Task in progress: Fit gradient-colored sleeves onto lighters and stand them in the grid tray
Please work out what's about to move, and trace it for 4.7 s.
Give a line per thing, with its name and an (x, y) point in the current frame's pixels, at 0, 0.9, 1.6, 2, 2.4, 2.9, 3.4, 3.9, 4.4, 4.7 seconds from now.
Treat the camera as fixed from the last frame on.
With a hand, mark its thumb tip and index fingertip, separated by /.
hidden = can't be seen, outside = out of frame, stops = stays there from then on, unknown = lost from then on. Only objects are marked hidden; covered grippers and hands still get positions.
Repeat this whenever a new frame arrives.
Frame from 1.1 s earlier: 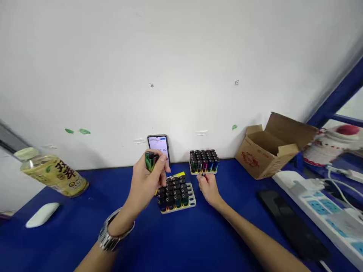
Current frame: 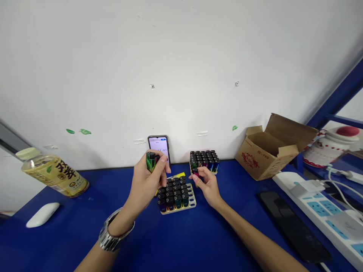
pink gradient lighter: (195, 175) (188, 182) (188, 182) (188, 182) (188, 182) (188, 182) (188, 182) (188, 182) (188, 182) hidden
pink gradient lighter: (157, 159) (172, 163) (204, 172) (203, 171) (207, 171) (208, 177) (208, 177) (208, 176) (194, 181) (192, 182)
green gradient lighter: (150, 162) (165, 167) (164, 174) (163, 174) (165, 175) (165, 172) (165, 171) (164, 171) (167, 166) (168, 163)
left hand: (168, 156)/(165, 159) (183, 168)/(182, 158) (175, 164)/(163, 189) (173, 168)/(161, 187) (174, 170)/(165, 187) (178, 172)/(162, 182) (177, 169)/(162, 181) (176, 169)/(161, 180) (176, 166)/(170, 177) (173, 167)/(175, 171)
right hand: (193, 174)/(194, 173) (195, 179)/(192, 174) (199, 173)/(202, 174) (199, 173)/(200, 173) (202, 174)/(203, 174) (209, 167)/(204, 183) (207, 168)/(208, 183) (208, 166)/(204, 180) (194, 180)/(191, 181) (193, 182)/(191, 184)

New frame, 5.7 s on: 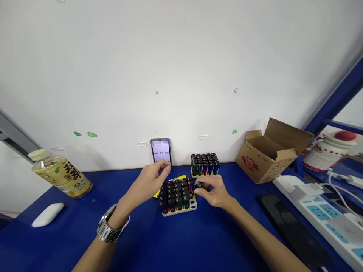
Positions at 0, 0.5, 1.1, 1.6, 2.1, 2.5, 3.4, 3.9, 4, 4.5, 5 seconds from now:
green gradient lighter: (198, 187) (191, 191) stops
black-gold gradient lighter: (180, 178) (180, 178) (181, 178) (200, 184) (200, 178) (202, 176) (199, 166) (198, 167) (196, 168) (195, 171) (197, 190)
black-gold gradient lighter: (157, 193) (158, 188) (161, 175) (170, 161) (172, 168) (170, 169) (158, 163) (162, 167) (164, 167) (164, 167) (168, 168)
left hand: (171, 167)/(173, 168) (160, 180)/(156, 183) (163, 177)/(158, 179) (176, 165)/(173, 162) (178, 168)/(170, 181) (174, 168)/(168, 181) (167, 160)/(159, 176) (172, 162)/(162, 178) (173, 162)/(162, 178) (174, 162)/(163, 177) (179, 163)/(169, 179)
right hand: (195, 188)/(196, 190) (192, 186)/(206, 193) (195, 183)/(192, 184) (203, 190)/(206, 193) (198, 187)/(197, 187) (200, 183)/(197, 180) (203, 159)/(196, 172) (199, 159)/(199, 177) (198, 161)/(198, 179) (198, 160)/(191, 175) (202, 185)/(196, 186)

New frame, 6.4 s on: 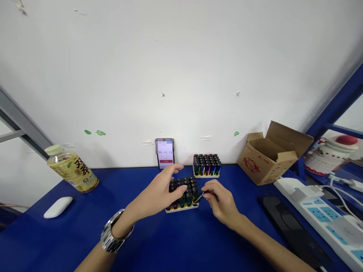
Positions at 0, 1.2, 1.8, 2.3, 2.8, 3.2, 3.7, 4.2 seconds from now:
grid tray of lighters: (183, 195) (181, 187) (209, 168) stops
grid tray of lighters: (207, 165) (228, 193) (218, 209) (197, 194) (192, 190) stops
bunch of gradient lighters: hidden hidden hidden hidden (178, 188) (172, 179) (170, 187) (164, 178)
left hand: (185, 186)/(184, 168) (182, 198)/(175, 177) (210, 180)/(201, 160) (186, 214)/(182, 177) (187, 193)/(180, 174) (173, 165)/(175, 169) (181, 196)/(177, 179) (168, 169)/(167, 170)
right hand: (208, 191)/(203, 192) (229, 202)/(232, 181) (220, 224)/(223, 197) (197, 205)/(202, 182) (192, 200)/(196, 179) stops

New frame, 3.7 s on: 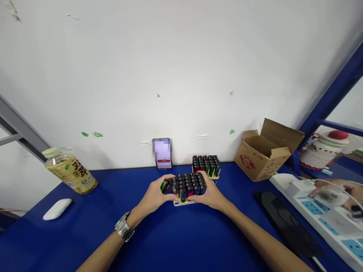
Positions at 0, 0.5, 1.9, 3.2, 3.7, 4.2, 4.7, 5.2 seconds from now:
bunch of gradient lighters: (167, 186) (161, 177) (155, 190) (156, 189) (151, 184) (153, 193) stops
left hand: (177, 194)/(174, 178) (165, 168)/(164, 170) (167, 184)/(158, 184) (153, 187)/(150, 176) (162, 186)/(158, 173) (174, 187)/(175, 170) (191, 192)/(174, 168) (189, 187)/(182, 173)

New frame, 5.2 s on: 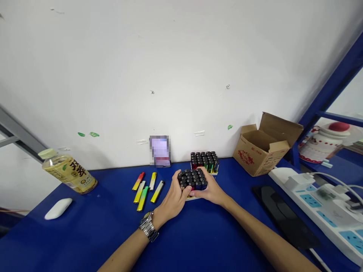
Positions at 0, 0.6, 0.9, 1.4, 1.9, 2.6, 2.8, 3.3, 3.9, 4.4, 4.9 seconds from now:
bunch of gradient lighters: (181, 181) (178, 178) (168, 180) (176, 185) (163, 193) (164, 191) (164, 191) (164, 192) (160, 192) stops
left hand: (187, 184)/(180, 171) (183, 177)/(177, 166) (163, 162)/(164, 165) (185, 189)/(184, 182) (174, 182)/(164, 182) (162, 177)/(161, 181) (159, 178)/(159, 182) (159, 178)/(156, 178) (173, 177)/(174, 178) (192, 189)/(191, 185) (193, 190)/(192, 188)
right hand: (190, 193)/(194, 175) (189, 195)/(193, 175) (189, 195)/(192, 174) (189, 195)/(192, 174) (193, 195)/(196, 175) (193, 195)/(196, 175) (193, 195)/(197, 175) (193, 195)/(197, 175) (192, 196)/(197, 175) (200, 196)/(198, 173) (200, 196)/(198, 174)

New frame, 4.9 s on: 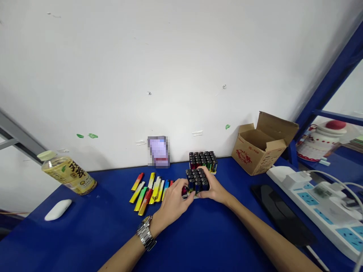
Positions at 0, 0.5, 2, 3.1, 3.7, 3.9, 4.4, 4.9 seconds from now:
bunch of gradient lighters: (185, 189) (176, 178) (170, 174) hidden (166, 193) (165, 193) (165, 199) hidden
left hand: (192, 190)/(190, 187) (176, 171)/(172, 175) (181, 169)/(174, 170) unknown
right hand: (198, 195)/(196, 173) (197, 195)/(196, 173) (197, 194)/(196, 172) (207, 191)/(201, 175) (210, 190)/(200, 174) (210, 190)/(200, 174) (209, 190)/(200, 174) (205, 191)/(201, 172)

